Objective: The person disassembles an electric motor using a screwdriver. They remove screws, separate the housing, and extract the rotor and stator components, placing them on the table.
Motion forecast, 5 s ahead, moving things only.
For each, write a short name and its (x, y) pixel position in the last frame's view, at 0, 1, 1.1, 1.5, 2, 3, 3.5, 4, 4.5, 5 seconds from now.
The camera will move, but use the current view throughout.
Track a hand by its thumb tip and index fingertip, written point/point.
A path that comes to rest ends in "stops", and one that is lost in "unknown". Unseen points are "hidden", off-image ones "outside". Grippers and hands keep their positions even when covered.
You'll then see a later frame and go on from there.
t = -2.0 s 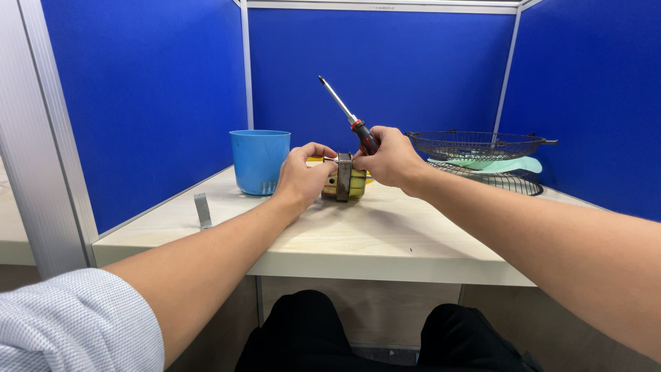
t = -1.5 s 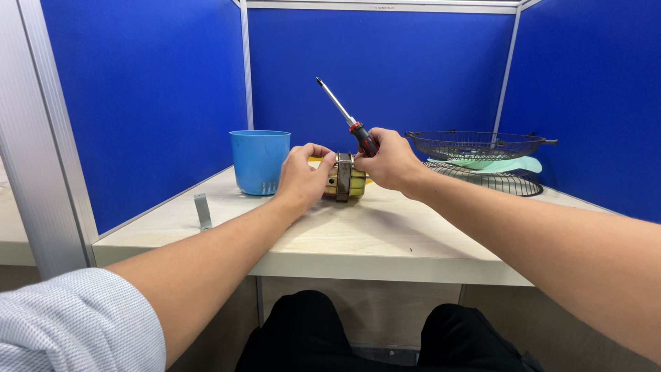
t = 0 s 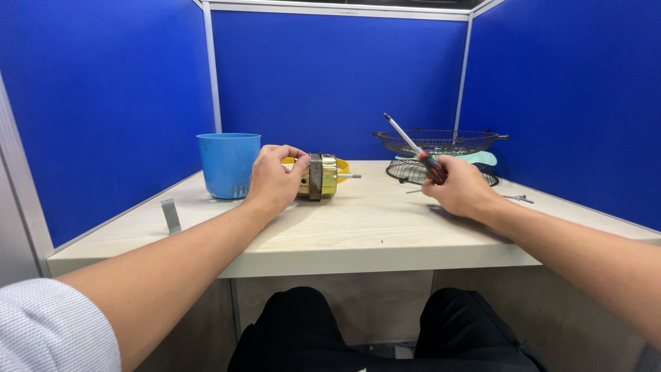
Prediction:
screwdriver with red and black handle: (419, 153) (495, 156) (491, 150) (382, 147) (378, 146) (453, 168) (457, 165) (442, 177) (423, 192) (423, 188)
brass front motor housing cover: (328, 177) (329, 178) (328, 179) (334, 185) (334, 190) (327, 178) (326, 172) (326, 172) (323, 172) (320, 173)
brass rear motor housing cover: (305, 180) (305, 180) (305, 180) hidden hidden (303, 170) (301, 167) stops
long silver screw: (415, 191) (493, 210) stops
left hand: (306, 159)/(303, 161) (304, 156)/(301, 163) (305, 156)/(302, 162) (345, 170)/(337, 170) (346, 174)/(340, 174) (316, 173)/(309, 153) (328, 185)/(301, 145) (331, 196)/(292, 151) (331, 198)/(288, 149) (325, 196)/(291, 147)
right hand: (423, 186)/(435, 184) (497, 189)/(514, 194) (485, 179)/(505, 190) (351, 191)/(375, 188) (344, 184)/(369, 183) (463, 196)/(471, 191) (463, 194)/(474, 192) (444, 198)/(463, 199) (425, 208)/(452, 209) (422, 205)/(450, 209)

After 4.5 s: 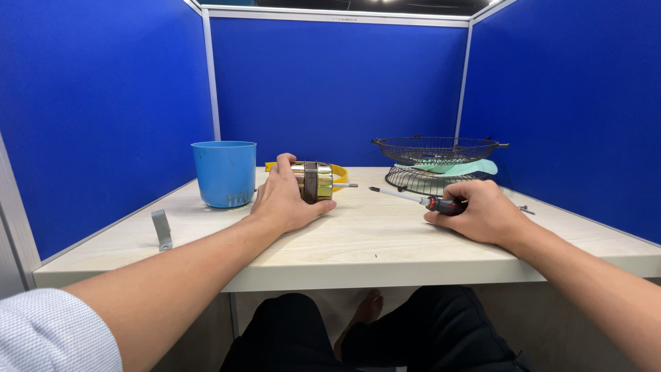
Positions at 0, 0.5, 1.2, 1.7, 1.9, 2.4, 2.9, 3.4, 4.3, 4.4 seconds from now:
screwdriver with red and black handle: (426, 202) (425, 197) (426, 195) (428, 192) (425, 160) (391, 156) (395, 152) (395, 153) (396, 154) (403, 152)
brass front motor housing cover: (324, 181) (322, 182) (320, 183) (326, 185) (330, 187) (341, 193) (343, 193) (345, 195) (351, 198) (351, 197)
brass rear motor housing cover: (299, 178) (298, 176) (295, 175) (300, 176) (305, 180) (311, 183) (314, 182) (316, 186) (319, 195) (320, 196)
motor stator with copper windings and rotor shaft: (311, 182) (307, 182) (305, 181) (310, 184) (314, 186) (323, 186) (323, 185) (324, 190) (333, 196) (335, 197)
left hand: (333, 207)/(290, 157) (327, 205)/(292, 155) (327, 206)/(282, 157) (329, 210)/(291, 159) (333, 210)/(297, 160) (341, 202)/(306, 159) (350, 191)/(311, 161) (350, 210)/(319, 165) (337, 197)/(326, 169) (339, 197)/(326, 169)
right hand: (427, 218)/(454, 219) (425, 214)/(452, 219) (425, 213)/(450, 219) (422, 206)/(450, 217) (402, 181)/(421, 208) (366, 200)/(388, 194) (368, 194)/(388, 190) (369, 191)/(387, 194) (357, 206)/(383, 190) (366, 184)/(389, 186)

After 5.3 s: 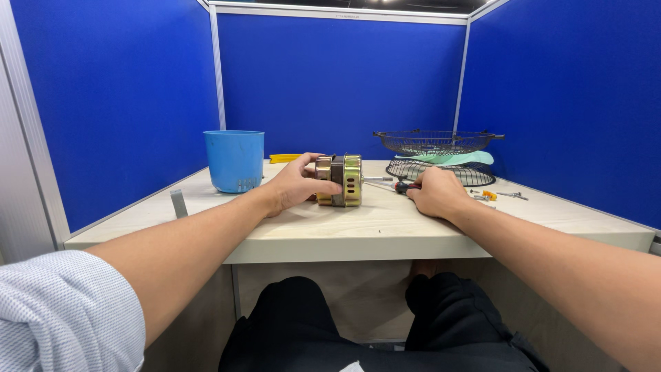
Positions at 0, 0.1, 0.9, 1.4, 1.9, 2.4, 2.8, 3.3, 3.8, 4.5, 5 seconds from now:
screwdriver with red and black handle: (398, 187) (399, 187) (432, 192) stops
brass front motor housing cover: (352, 181) (352, 181) (354, 184) (354, 186) (356, 186) (361, 184) (367, 180) (388, 161) (400, 174) (386, 193) (376, 195)
brass rear motor housing cover: (323, 180) (323, 180) (325, 183) (323, 186) (321, 186) (318, 185) (318, 185) (312, 181) (304, 177) (305, 179) (312, 181)
motor stator with copper windings and rotor shaft: (338, 181) (338, 181) (339, 184) (338, 187) (337, 187) (337, 185) (336, 183) (332, 178) (323, 172) (324, 174) (329, 178)
left hand: (338, 190)/(329, 160) (338, 190)/(329, 160) (338, 194)/(336, 162) (337, 197)/(327, 165) (337, 195)/(329, 165) (334, 193)/(328, 164) (334, 191)/(326, 163) (329, 184)/(319, 159) (325, 178)/(298, 158) (325, 181)/(300, 159) (330, 186)/(311, 159)
right hand: (409, 193)/(416, 191) (412, 193)/(419, 189) (347, 200)/(355, 156) (350, 199)/(349, 158) (353, 199)/(352, 159) (358, 198)/(356, 158) (367, 191)/(366, 151) (386, 157)/(382, 147) (389, 186)/(405, 160) (375, 205)/(394, 172) (362, 183)/(381, 148)

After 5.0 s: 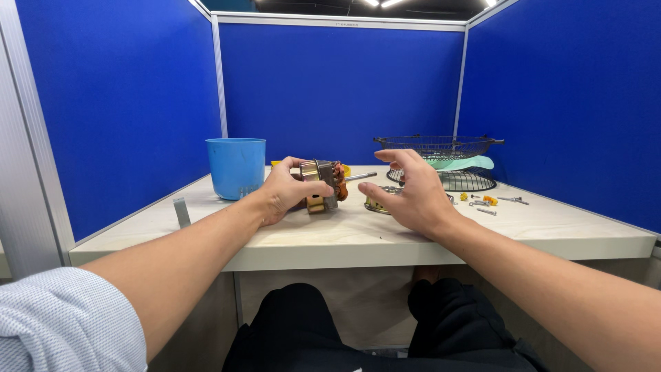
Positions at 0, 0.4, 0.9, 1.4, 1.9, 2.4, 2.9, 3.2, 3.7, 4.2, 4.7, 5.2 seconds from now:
brass rear motor housing cover: (312, 187) (316, 191) (320, 191) (323, 191) (326, 191) (330, 192) (322, 193) (322, 192) (320, 192) (317, 188) (305, 189) (306, 191)
motor stator with copper windings and rotor shaft: (329, 184) (336, 192) (340, 194) (344, 193) (346, 194) (351, 195) (342, 194) (342, 194) (340, 194) (338, 190) (328, 193) (329, 192)
left hand: (330, 191)/(311, 165) (332, 202)/(324, 169) (333, 203)/(335, 171) (335, 204)/(338, 171) (338, 203)/(339, 171) (344, 204)/(339, 169) (333, 207)/(344, 178) (332, 204)/(344, 178) (330, 202)/(341, 179) (324, 193)/(339, 169) (307, 198)/(330, 163) (311, 194)/(327, 161)
right hand: (361, 188)/(380, 155) (341, 220)/(345, 166) (343, 219)/(348, 171) (349, 216)/(350, 177) (351, 216)/(351, 179) (355, 214)/(349, 174) (347, 217)/(351, 178) (351, 215)/(353, 177) (351, 215)/(352, 177) (347, 212)/(349, 173) (351, 201)/(353, 200) (353, 195)/(354, 194)

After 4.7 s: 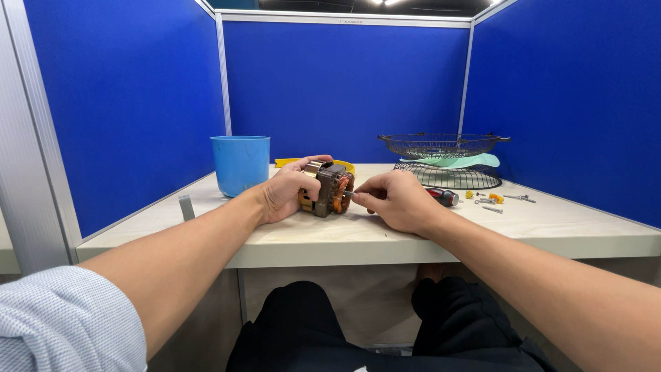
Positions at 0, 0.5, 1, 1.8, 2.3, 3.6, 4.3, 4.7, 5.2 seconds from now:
brass rear motor housing cover: (310, 186) (311, 188) (314, 186) (321, 185) (304, 177) (285, 184) (248, 196) stops
motor stator with copper windings and rotor shaft: (333, 190) (334, 189) (337, 190) (343, 188) (347, 189) (346, 189) (346, 189) (346, 188) (338, 188)
left hand: (311, 195)/(334, 160) (316, 191)/(331, 159) (322, 195)/(336, 157) (329, 169)/(334, 159) (306, 149)/(314, 162) (298, 191)/(287, 173) (351, 191)/(327, 154) (355, 200)/(350, 175) (346, 197)/(345, 175)
right hand: (356, 199)/(358, 197) (358, 193)/(359, 191) (361, 191)/(365, 197) (371, 188)/(372, 193) (373, 187)/(375, 193) (370, 188)/(374, 195) (369, 192)/(375, 186) (367, 197)/(370, 190) (372, 191)/(373, 189)

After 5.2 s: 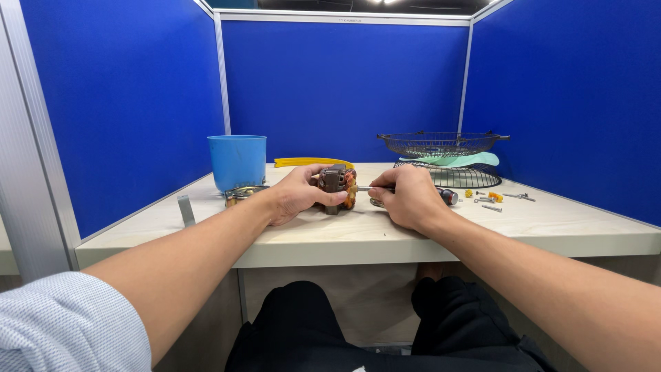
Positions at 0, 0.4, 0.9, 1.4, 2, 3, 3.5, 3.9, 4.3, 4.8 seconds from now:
motor stator with copper windings and rotor shaft: (337, 188) (336, 188) (340, 190) (341, 188) (342, 186) (349, 191) (354, 191) (356, 191) (343, 184) (335, 180)
left hand: (345, 197)/(344, 174) (345, 195)/(346, 177) (345, 196)/(349, 174) (344, 193)/(349, 177) (346, 189)/(350, 177) (356, 204)/(347, 173) (361, 206)/(346, 171) (362, 205)/(346, 168) (340, 178)/(345, 165) (317, 157)/(344, 162)
right hand: (371, 190)/(372, 188) (373, 189)/(373, 189) (362, 193)/(361, 188) (367, 188)/(366, 187) (369, 182)/(368, 183) (368, 191)/(364, 189) (370, 190)/(362, 189) (367, 189)/(360, 192) (364, 189)/(363, 176) (346, 217)/(352, 161)

